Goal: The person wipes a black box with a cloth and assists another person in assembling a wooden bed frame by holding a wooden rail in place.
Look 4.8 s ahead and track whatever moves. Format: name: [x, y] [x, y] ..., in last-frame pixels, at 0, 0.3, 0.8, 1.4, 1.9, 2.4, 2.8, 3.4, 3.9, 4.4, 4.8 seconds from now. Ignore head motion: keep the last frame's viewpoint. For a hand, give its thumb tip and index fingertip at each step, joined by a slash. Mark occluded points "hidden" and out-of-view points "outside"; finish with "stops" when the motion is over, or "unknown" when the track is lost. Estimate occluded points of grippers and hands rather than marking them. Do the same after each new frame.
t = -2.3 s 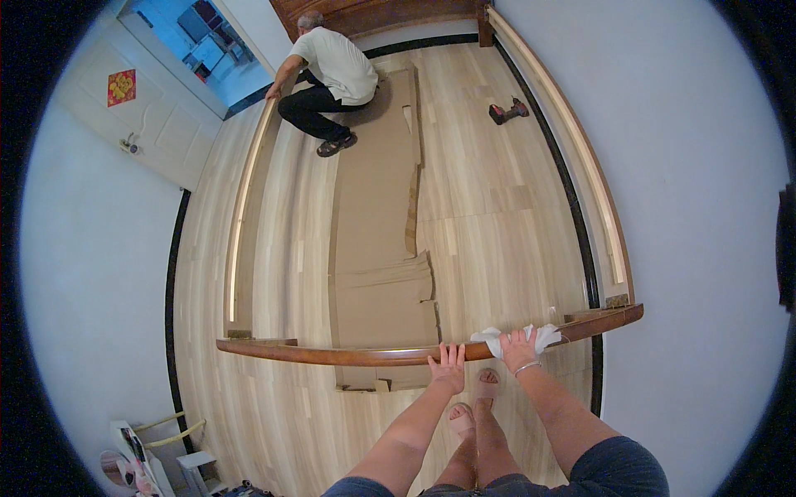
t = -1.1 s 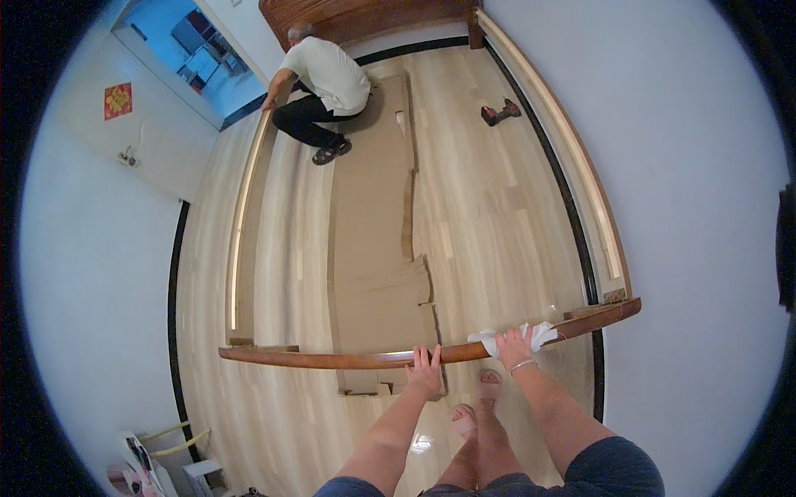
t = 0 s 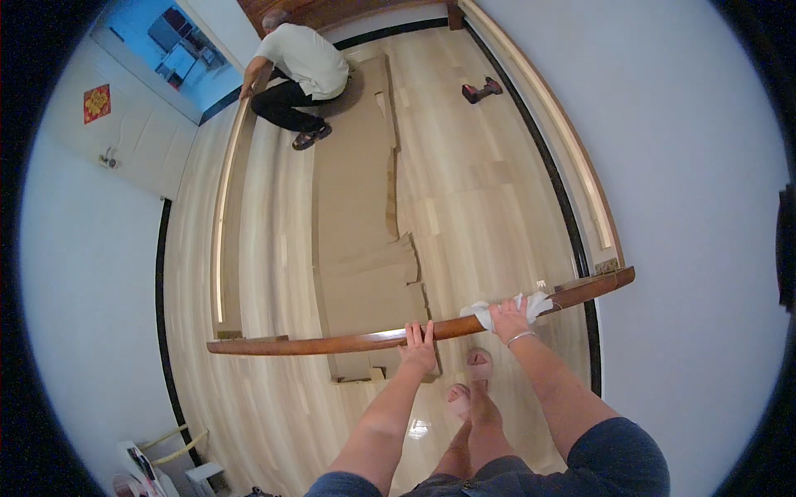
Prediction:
white cloth: [507, 308] [505, 310] [506, 311] [505, 310] [498, 308] [511, 307] [481, 289] [416, 424] [402, 444] [484, 443] [488, 435]
right hand: [496, 319]/[494, 309] [493, 324]/[493, 309] [493, 322]/[491, 311] [496, 328]/[494, 313] [506, 332]/[502, 306] [515, 321]/[509, 303] [503, 300]/[503, 289] [416, 423]/[426, 413] [400, 445]/[416, 435] [473, 439]/[488, 426] [476, 430]/[489, 417]

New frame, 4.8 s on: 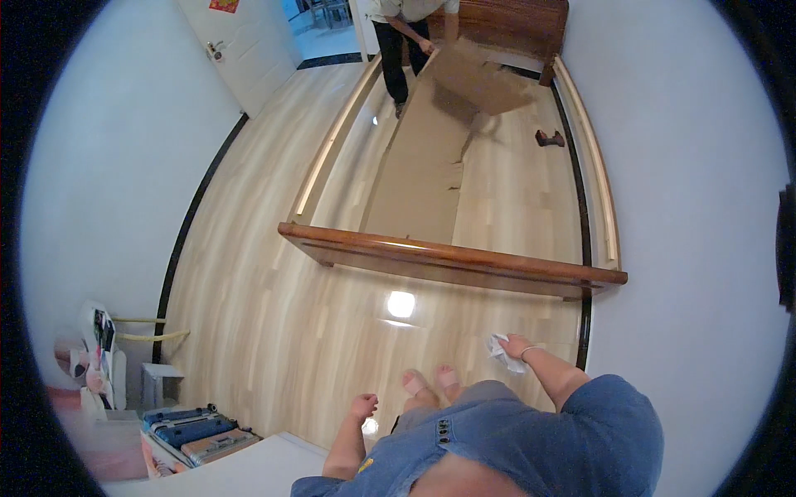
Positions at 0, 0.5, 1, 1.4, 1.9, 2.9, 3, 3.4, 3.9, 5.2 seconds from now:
white cloth: [504, 353] [472, 345] [389, 330] [359, 307] [264, 303] [125, 307] [116, 309] [114, 332] [114, 330] [119, 274]
black iQOO box: hidden hidden [105, 340] [105, 340] [105, 340] [105, 340] [105, 340] [108, 343] [103, 328] [111, 281]
left hand: [375, 399]/[376, 399] [361, 419]/[363, 421] [335, 447]/[340, 452] [321, 437]/[322, 435] [250, 412]/[255, 411] [130, 350]/[132, 353] [126, 350]/[130, 354] [120, 350]/[128, 351] [113, 338]/[118, 337] [115, 292]/[125, 279]
right hand: [498, 341]/[506, 340] [462, 336]/[471, 335] [374, 320]/[387, 315] [345, 300]/[359, 295] [250, 303]/[264, 298] [118, 306]/[126, 305] [110, 314]/[117, 311] [116, 342]/[115, 336] [111, 339]/[115, 326] [116, 257]/[123, 254]

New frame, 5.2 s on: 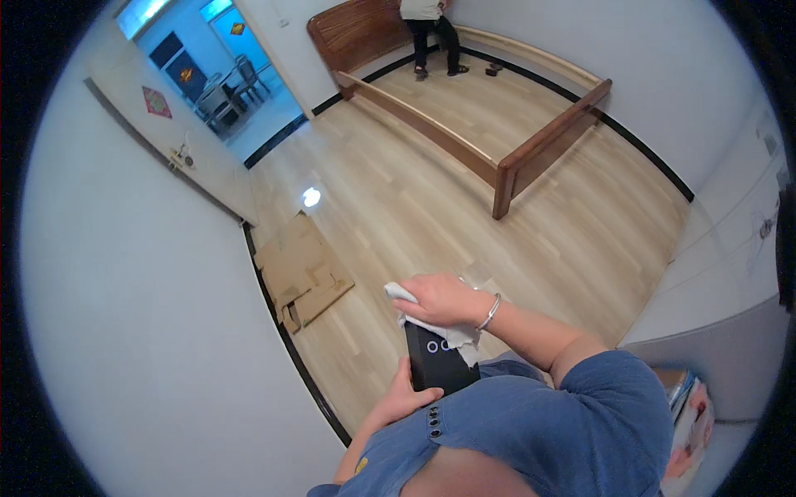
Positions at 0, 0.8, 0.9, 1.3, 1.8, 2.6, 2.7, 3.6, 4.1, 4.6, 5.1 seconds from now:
white cloth: [438, 326] [483, 282] [465, 294] [473, 267] [488, 281] [484, 215] [485, 217] [462, 240] [488, 224] [513, 314] [506, 204]
black iQOO box: [440, 355] [440, 305] [437, 289] [446, 260] [440, 292] [458, 272] [456, 269] [453, 288] [465, 276] [469, 261] [476, 250]
left hand: [443, 390]/[422, 359] [428, 354]/[427, 315] [431, 338]/[424, 298] [408, 269]/[388, 229] [410, 286]/[403, 262] [434, 283]/[435, 258] [432, 282]/[434, 262] [439, 300]/[428, 278] [442, 305]/[431, 268] [442, 282]/[436, 260] [459, 274]/[460, 261]
right hand: [401, 306]/[405, 291] [479, 252]/[465, 266] [467, 267]/[458, 272] [472, 276]/[472, 251] [478, 294]/[475, 282] [479, 216]/[475, 219] [477, 214]/[478, 210] [439, 253]/[451, 222] [486, 213]/[466, 227] [495, 270]/[475, 271] [506, 208]/[501, 197]

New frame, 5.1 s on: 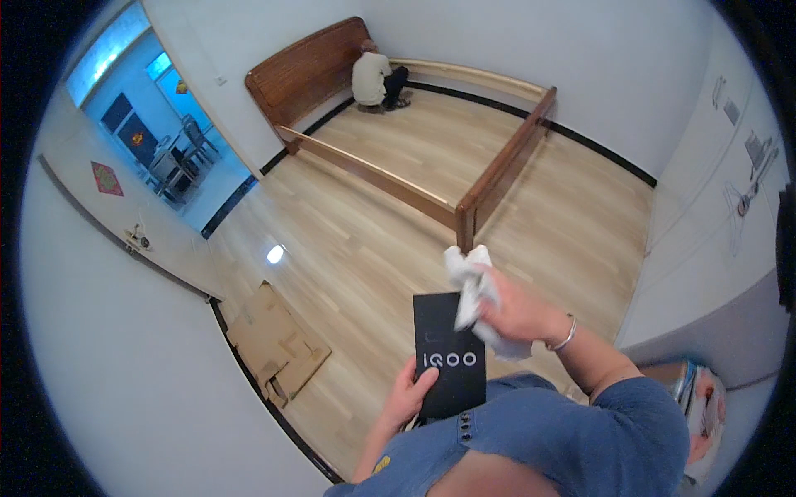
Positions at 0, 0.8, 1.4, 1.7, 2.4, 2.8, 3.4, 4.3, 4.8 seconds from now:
white cloth: [476, 296] [311, 275] [302, 250] [331, 212] [364, 183] [350, 165] [295, 184] [324, 180] [316, 184]
black iQOO box: [449, 354] [309, 320] [277, 253] [310, 222] [330, 184] [323, 184] [287, 187] [313, 214] [317, 221]
left hand: [435, 370]/[434, 350] [297, 336]/[297, 321] [249, 253]/[246, 242] [287, 217]/[289, 204] [300, 196]/[297, 189] [295, 212]/[306, 197] [277, 201]/[286, 199] [290, 228]/[304, 218] [306, 220]/[317, 214]
right hand: [478, 305]/[469, 284] [298, 270]/[305, 270] [291, 252]/[298, 241] [323, 216]/[325, 213] [362, 169]/[363, 176] [347, 153]/[347, 159] [280, 203]/[295, 185] [300, 163]/[317, 177] [299, 162]/[321, 178]

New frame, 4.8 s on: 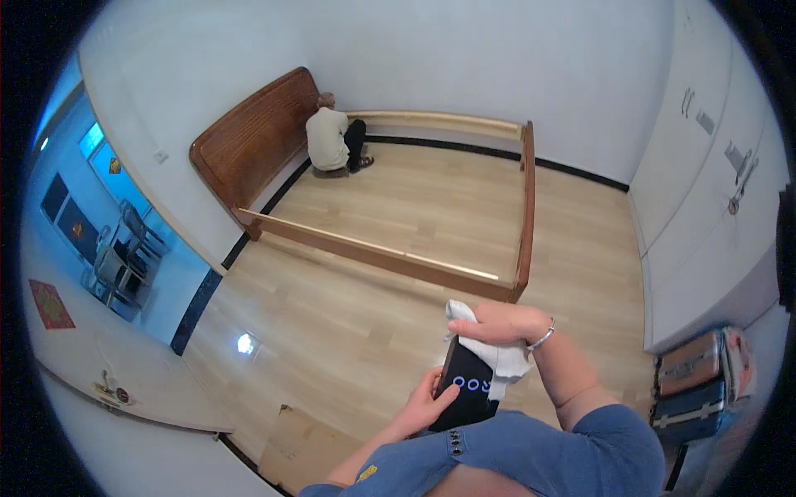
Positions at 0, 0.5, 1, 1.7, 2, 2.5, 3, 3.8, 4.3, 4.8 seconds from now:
white cloth: [493, 352] [489, 329] [450, 317] [472, 395] [456, 382] [417, 336] [422, 352] [443, 377] [449, 367] [440, 385]
black iQOO box: [469, 384] [471, 378] [433, 375] [409, 379] [399, 379] [430, 395] [433, 405] [410, 366] [412, 384] [415, 400]
left hand: [458, 390]/[453, 371] [461, 384]/[450, 365] [413, 366]/[412, 351] [391, 378]/[394, 365] [384, 374]/[383, 362] [426, 380]/[410, 356] [441, 394]/[417, 360] [412, 368]/[387, 353] [379, 382]/[361, 362] [394, 397]/[366, 365]
right hand: [455, 327]/[471, 333] [468, 320]/[472, 317] [446, 303]/[432, 313] [446, 390]/[439, 390] [440, 372]/[444, 373] [409, 358]/[409, 317] [405, 367]/[409, 340] [434, 367]/[426, 361] [439, 372]/[426, 354] [437, 396]/[428, 378]

